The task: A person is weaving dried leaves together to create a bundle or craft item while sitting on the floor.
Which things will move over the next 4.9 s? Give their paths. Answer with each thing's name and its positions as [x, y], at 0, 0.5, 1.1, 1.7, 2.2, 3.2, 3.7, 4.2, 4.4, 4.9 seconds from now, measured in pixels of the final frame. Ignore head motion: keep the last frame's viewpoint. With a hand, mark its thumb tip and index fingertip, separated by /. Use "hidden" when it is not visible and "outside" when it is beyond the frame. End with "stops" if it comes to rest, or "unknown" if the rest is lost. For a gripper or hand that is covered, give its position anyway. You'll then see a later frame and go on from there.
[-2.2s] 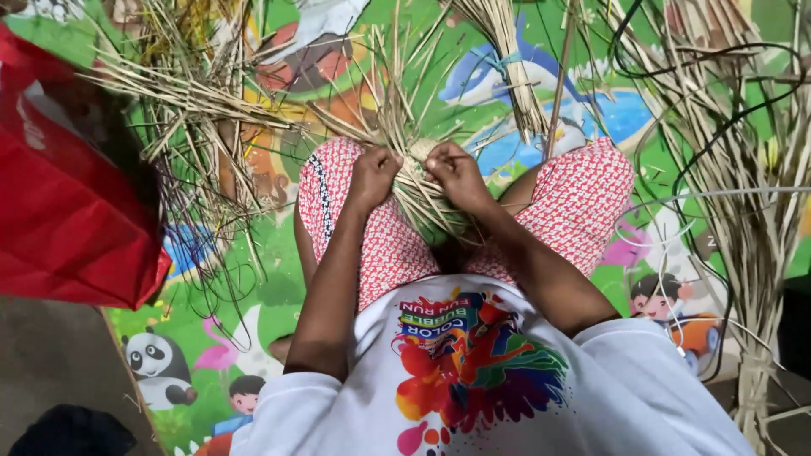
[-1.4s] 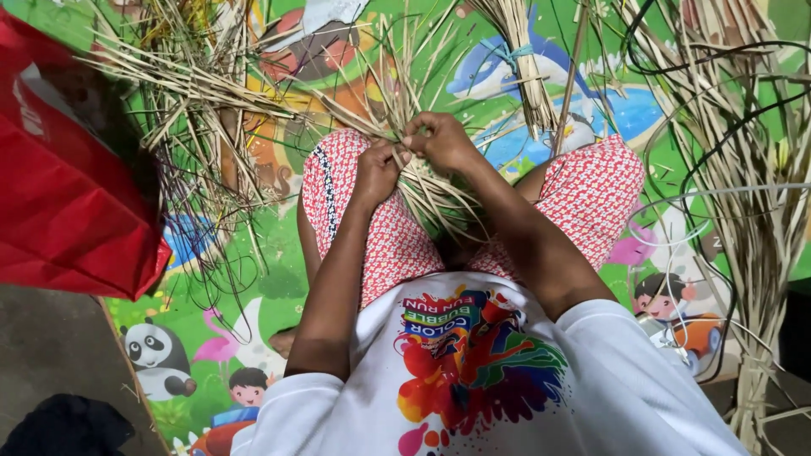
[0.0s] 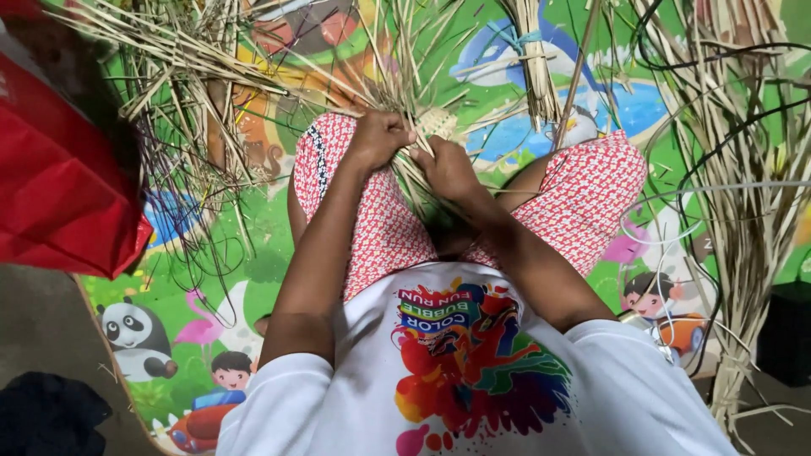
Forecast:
partly woven dried-leaf craft: [422, 133] [417, 130] [411, 130] [415, 130] [417, 131] [418, 132] [415, 125] [382, 49] [371, 36] [385, 49]
left hand: [415, 136]/[408, 135] [398, 139]/[403, 134] [387, 133]/[386, 133] [404, 139]/[403, 138] [401, 141]/[402, 133] [398, 136]/[401, 139] [402, 122]/[402, 126] [356, 55]/[354, 66] [341, 42]/[343, 54] [361, 56]/[362, 67]
right hand: [414, 150]/[429, 156] [419, 139]/[418, 153] [410, 142]/[415, 150] [411, 143]/[417, 151] [413, 144]/[419, 150] [421, 157]/[424, 150] [421, 159]/[424, 157] [526, 148]/[519, 158] [552, 115]/[555, 124] [545, 110]/[550, 105]

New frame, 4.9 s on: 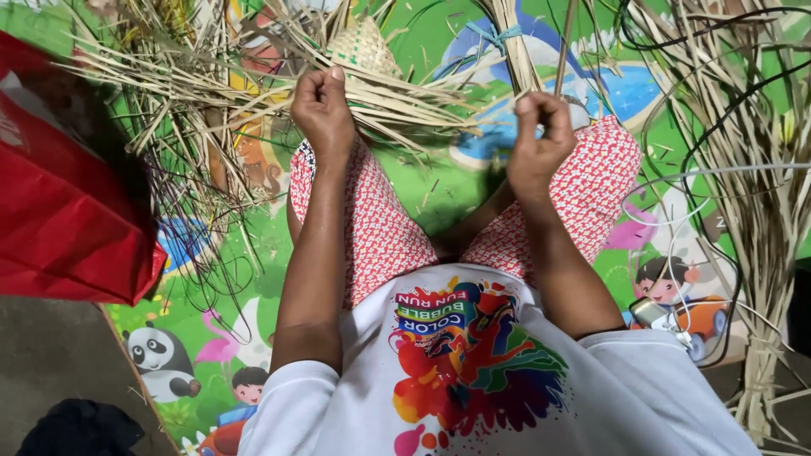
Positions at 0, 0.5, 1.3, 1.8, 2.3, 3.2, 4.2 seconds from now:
partly woven dried-leaf craft: [359, 61] [407, 130] [403, 137] [408, 132] [397, 136] [390, 142] [396, 135]
left hand: [335, 71]/[338, 81] [398, 131]/[393, 133] [408, 142]/[398, 145] [400, 130]/[386, 143] [389, 156]/[380, 155] [379, 155]/[378, 149] [377, 152]/[382, 151]
right hand: [522, 103]/[526, 98] [421, 160]/[420, 154] [404, 116]/[410, 127] [333, 249]/[323, 243] [396, 186]/[415, 103] [400, 178]/[413, 113] [381, 165]/[383, 159]

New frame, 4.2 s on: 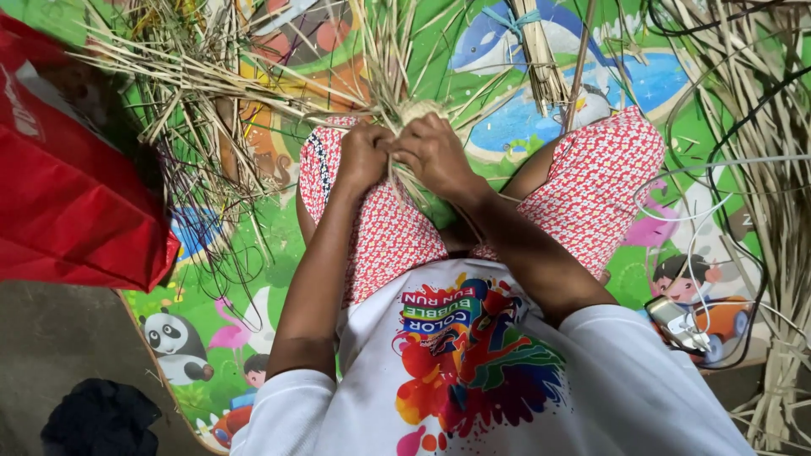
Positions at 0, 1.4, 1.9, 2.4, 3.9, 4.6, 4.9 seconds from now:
partly woven dried-leaf craft: [405, 127] [404, 133] [411, 130] [413, 130] [405, 133] [419, 123] [411, 106]
left hand: [386, 144]/[392, 143] [400, 145]/[397, 149] [398, 137]/[398, 143] [398, 138]/[396, 149] [403, 134]/[401, 146] [411, 125]/[396, 139] [400, 102]/[384, 117]
right hand: [390, 157]/[392, 152] [401, 126]/[400, 134] [415, 152]/[411, 156] [413, 151]/[413, 151] [407, 143]/[405, 133] [419, 166]/[431, 145] [478, 174]/[488, 152]

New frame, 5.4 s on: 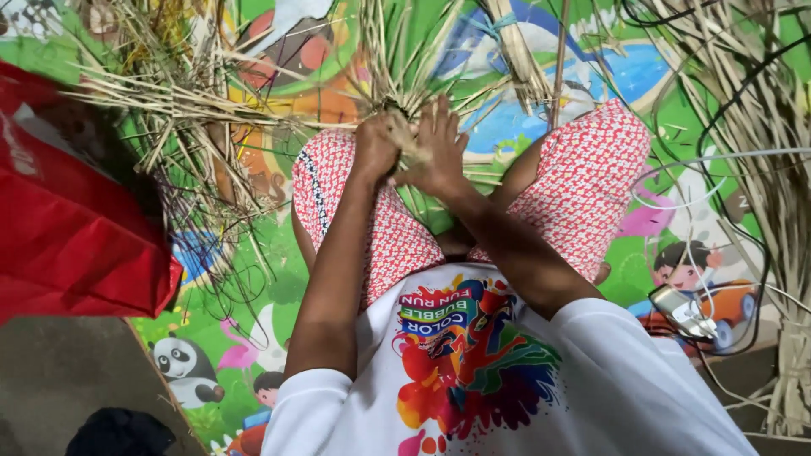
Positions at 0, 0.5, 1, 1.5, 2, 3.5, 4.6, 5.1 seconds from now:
partly woven dried-leaf craft: [405, 129] [403, 129] [403, 128] [402, 127] [401, 116] [371, 148] [387, 221] [394, 223]
left hand: [409, 133]/[404, 140] [393, 132]/[395, 128] [394, 134]/[395, 126] [389, 134]/[386, 125] [382, 134]/[380, 127] [359, 149]/[362, 155] [376, 226]/[379, 232] [387, 213]/[387, 221]
right hand: [392, 185]/[428, 104] [403, 173]/[423, 92] [407, 170]/[420, 86] [402, 172]/[418, 89] [387, 135]/[382, 127] [379, 189]/[382, 140] [419, 251]/[419, 233] [437, 253]/[437, 245]

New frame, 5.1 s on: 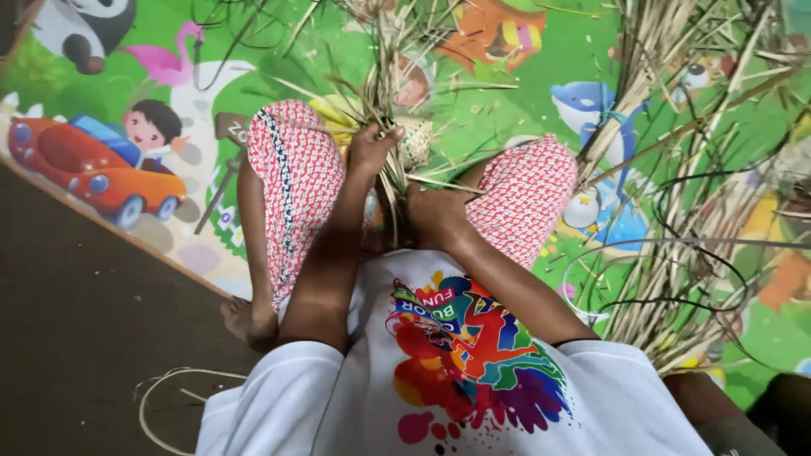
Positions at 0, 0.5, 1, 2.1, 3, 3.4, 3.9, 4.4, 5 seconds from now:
left hand: [404, 130]/[390, 133] [399, 126]/[381, 128] [406, 129]/[391, 133] [405, 118]/[390, 119] [338, 62]/[322, 35] [388, 83]/[388, 91] [381, 103]/[380, 107] [390, 94]/[388, 98] [393, 118]/[383, 116]
right hand: [418, 204]/[421, 198] [412, 232]/[420, 209] [439, 152]/[439, 149] [425, 107]/[432, 88] [385, 167]/[420, 113] [372, 164]/[419, 111] [379, 172]/[419, 112] [383, 169]/[419, 111] [385, 167]/[421, 111]

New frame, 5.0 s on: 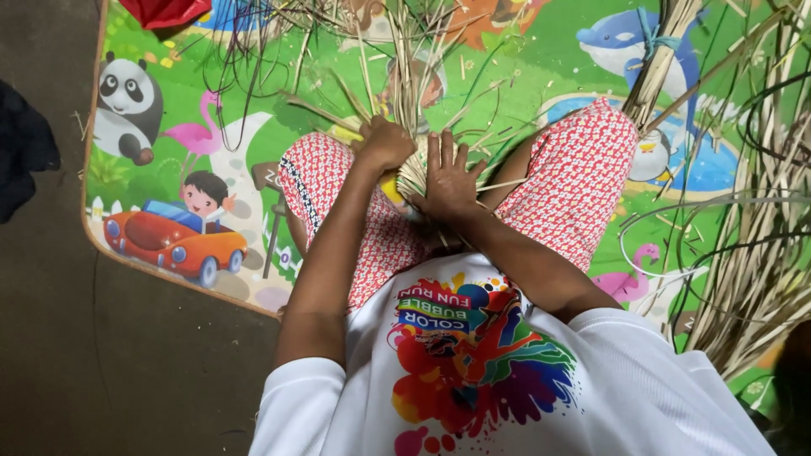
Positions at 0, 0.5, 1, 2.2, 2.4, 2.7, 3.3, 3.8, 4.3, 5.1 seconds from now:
partly woven dried-leaf craft: [416, 167] [419, 167] [419, 162] [417, 162] [426, 158] [427, 156] [420, 161] [418, 162] [428, 154] [422, 161]
left hand: [411, 147]/[402, 144] [304, 176]/[287, 187] [409, 143]/[406, 148] [402, 159]/[409, 151] [406, 160]/[412, 155] [405, 159]/[411, 154] [408, 165]/[412, 162] [404, 169]/[409, 169] [401, 166]/[410, 160] [410, 160]/[413, 157]
right hand: [413, 197]/[435, 134] [416, 193]/[443, 132] [418, 189]/[444, 129] [404, 151]/[409, 144] [415, 128]/[417, 126] [434, 123]/[435, 115] [407, 153]/[411, 148] [405, 153]/[412, 149] [412, 183]/[419, 187] [415, 165]/[423, 163]

